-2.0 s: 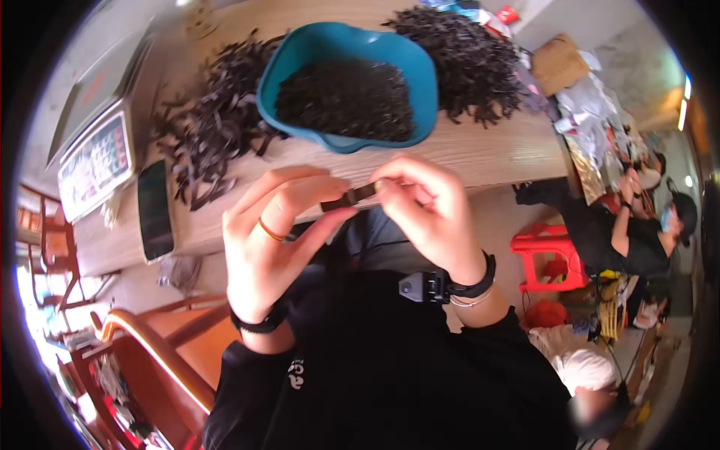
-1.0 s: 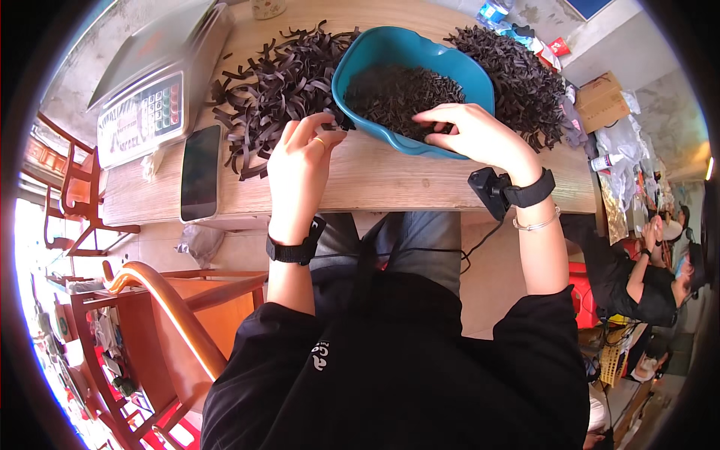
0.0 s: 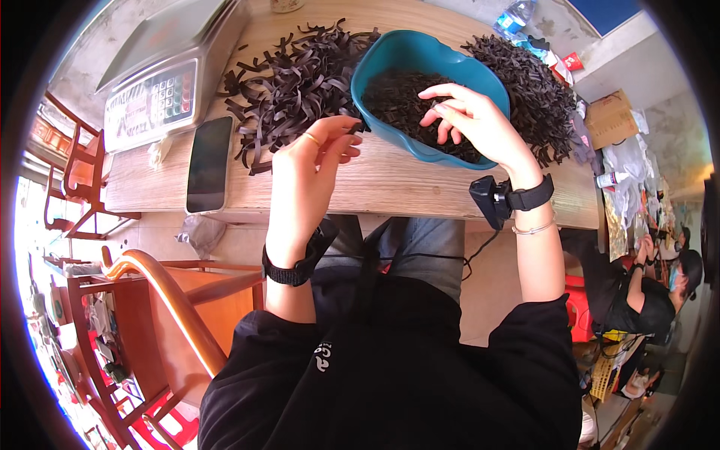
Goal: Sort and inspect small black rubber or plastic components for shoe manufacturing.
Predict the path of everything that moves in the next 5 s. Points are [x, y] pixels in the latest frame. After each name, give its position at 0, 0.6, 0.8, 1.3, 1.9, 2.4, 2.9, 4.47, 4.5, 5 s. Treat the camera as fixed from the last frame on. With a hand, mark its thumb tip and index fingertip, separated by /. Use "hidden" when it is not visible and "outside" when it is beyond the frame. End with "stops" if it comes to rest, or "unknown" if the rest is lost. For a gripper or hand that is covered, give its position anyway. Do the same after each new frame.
short black strap: [356, 127] [414, 167] [436, 194] [460, 225] [445, 226] [454, 206] [429, 209] [446, 221] [446, 221] [449, 206]
small black plastic buckle: hidden [467, 157] [467, 200] [482, 222] [466, 230] [469, 211] [435, 207] [451, 222] [451, 222] [436, 207]
left hand: [343, 137]/[351, 122] [397, 174]/[397, 167] [416, 197]/[416, 191] [416, 231]/[425, 210] [407, 236]/[412, 221] [393, 208]/[415, 203] [424, 229]/[417, 197] [413, 250]/[421, 222] [416, 249]/[422, 223] [418, 217]/[422, 191]
right hand: [437, 107]/[422, 102] [466, 169]/[464, 144] [456, 220]/[469, 182] [461, 247]/[487, 203] [438, 261]/[473, 215] [440, 239]/[472, 199] [426, 226]/[444, 193] [448, 233]/[463, 199] [448, 232]/[464, 197] [460, 221]/[489, 188]

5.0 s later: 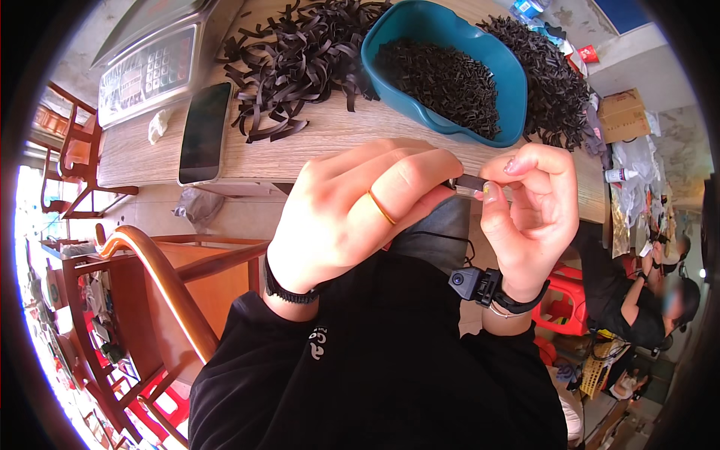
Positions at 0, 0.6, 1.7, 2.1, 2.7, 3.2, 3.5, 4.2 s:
short black strap: [467, 182] [464, 182] [448, 201] [454, 202] hidden hidden hidden hidden
small black plastic buckle: [452, 182] [442, 180] [438, 198] [446, 201] hidden hidden hidden hidden
short black strap: hidden hidden hidden hidden hidden [374, 101] [385, 97] [397, 94]
left hand: [431, 193]/[440, 163] [418, 191]/[425, 165] [430, 215]/[406, 142] [428, 212]/[422, 175] [353, 118]/[355, 105] [371, 101]/[378, 93] [372, 101]/[375, 86] [377, 98]/[389, 79]
right hand: [477, 200]/[512, 166] [509, 175]/[502, 144] [440, 215]/[453, 187] [454, 207]/[465, 189] [524, 98]/[533, 78] [435, 112]/[425, 98] [434, 113]/[427, 104] [459, 86]/[445, 75]

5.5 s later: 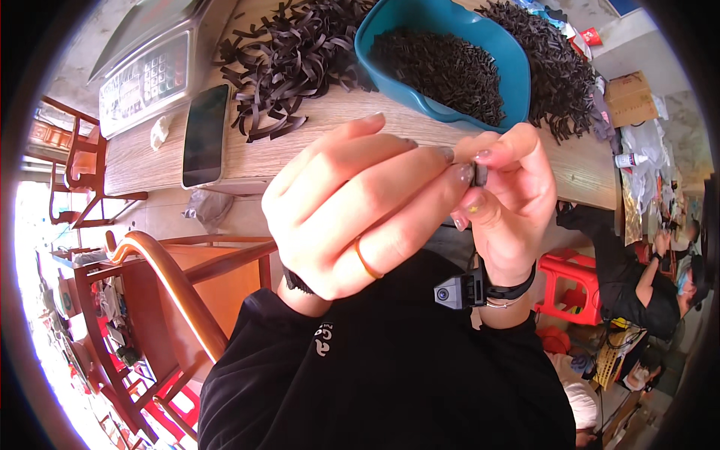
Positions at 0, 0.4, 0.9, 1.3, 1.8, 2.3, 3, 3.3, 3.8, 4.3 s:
short black strap: [475, 173] [484, 158] [438, 147] [461, 165] [456, 163] [461, 174] [466, 166] [468, 175] [436, 164] [550, 92]
small black plastic buckle: [480, 174] [470, 156] [452, 154] [473, 170] [463, 168] [467, 176] [446, 167] [447, 173] [430, 165] hidden
left hand: [432, 186]/[452, 169] [422, 169]/[437, 153] [413, 159]/[404, 145] [417, 181]/[422, 158] [423, 204]/[432, 156] [426, 192]/[428, 171] [428, 179]/[434, 147] [433, 181]/[435, 152] [435, 181]/[429, 139] [292, 124]/[286, 113]
right hand: [449, 208]/[480, 162] [453, 193]/[483, 148] [438, 172]/[472, 138] [452, 190]/[486, 148] [452, 188]/[471, 148] [463, 195]/[477, 156] [480, 178]/[509, 154] [495, 155]/[493, 135] [458, 167]/[445, 157] [554, 100]/[550, 94]

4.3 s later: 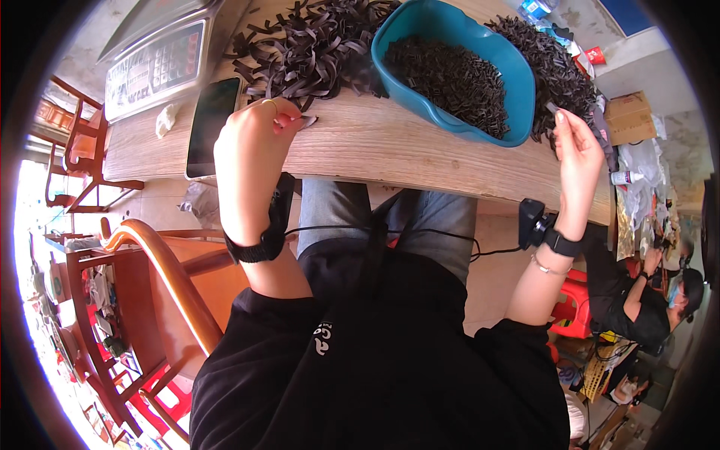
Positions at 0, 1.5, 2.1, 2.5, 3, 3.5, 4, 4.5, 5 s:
short black strap: hidden [396, 104] [436, 174] [446, 162] [464, 164] [483, 161] [474, 159] [464, 162] [452, 177]
small black plastic buckle: hidden hidden [491, 200] [486, 183] [491, 173] [507, 161] [502, 160] [477, 162] [466, 174]
left hand: [300, 122]/[295, 111] [382, 117]/[383, 104] [429, 209]/[459, 181] [438, 196]/[467, 162] [418, 175]/[435, 153] [438, 182]/[455, 164] [426, 174]/[445, 157] [454, 183]/[449, 150] [425, 174]/[418, 164]
right hand: [556, 116]/[552, 110] [475, 82]/[474, 88] [462, 228]/[490, 185] [456, 204]/[488, 165] [458, 203]/[488, 152] [459, 187]/[481, 138] [488, 195]/[507, 134] [461, 182]/[486, 138] [449, 192]/[480, 151]

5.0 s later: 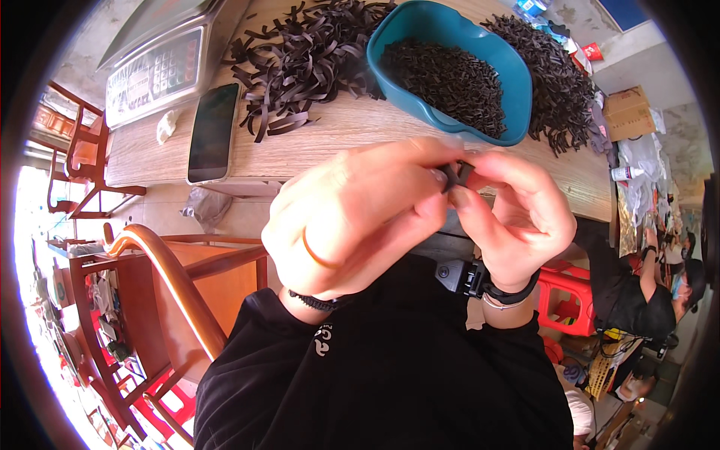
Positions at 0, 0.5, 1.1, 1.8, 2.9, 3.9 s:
short black strap: [449, 177] [465, 184] [451, 183] [460, 164] [463, 155] [445, 164]
small black plastic buckle: [462, 173] [482, 189] [458, 191] [449, 166] hidden hidden
left hand: [422, 175]/[414, 165] [418, 212]/[445, 184] [417, 214]/[430, 182] [437, 177]/[439, 151] [422, 167]/[425, 150] [435, 176]/[426, 153]
right hand: [447, 192]/[476, 150] [467, 210]/[488, 166] [459, 205]/[462, 170] [472, 167]/[467, 155] [470, 163]/[474, 157] [453, 163]/[438, 151]

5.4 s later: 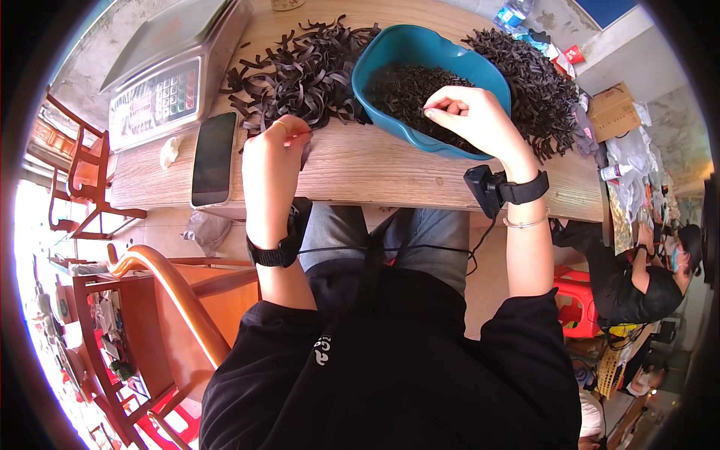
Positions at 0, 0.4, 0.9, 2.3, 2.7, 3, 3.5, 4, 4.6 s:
teal plastic basin of buckles: [431, 89] [431, 89] [431, 89] [437, 96] [439, 98] stops
short black strap: [305, 154] [313, 129] [341, 123] [405, 138] [407, 139] [409, 138] [411, 138] [402, 136] [429, 184]
small black plastic buckle: hidden hidden hidden hidden hidden hidden hidden [439, 103] [482, 190]
left hand: [307, 135]/[305, 130] [320, 123]/[318, 119] [337, 124]/[335, 119] [398, 145]/[403, 131] [397, 147]/[404, 131] [400, 146]/[406, 130] [402, 147]/[407, 130] [401, 150]/[402, 136] [426, 198]/[433, 189]
right hand: [433, 121]/[434, 115] [429, 123]/[429, 111] [417, 116]/[418, 110] [428, 68]/[436, 69] [394, 80]/[406, 88] [427, 103]/[407, 100] [439, 127]/[427, 117] [444, 106]/[442, 110] [472, 204]/[487, 171]

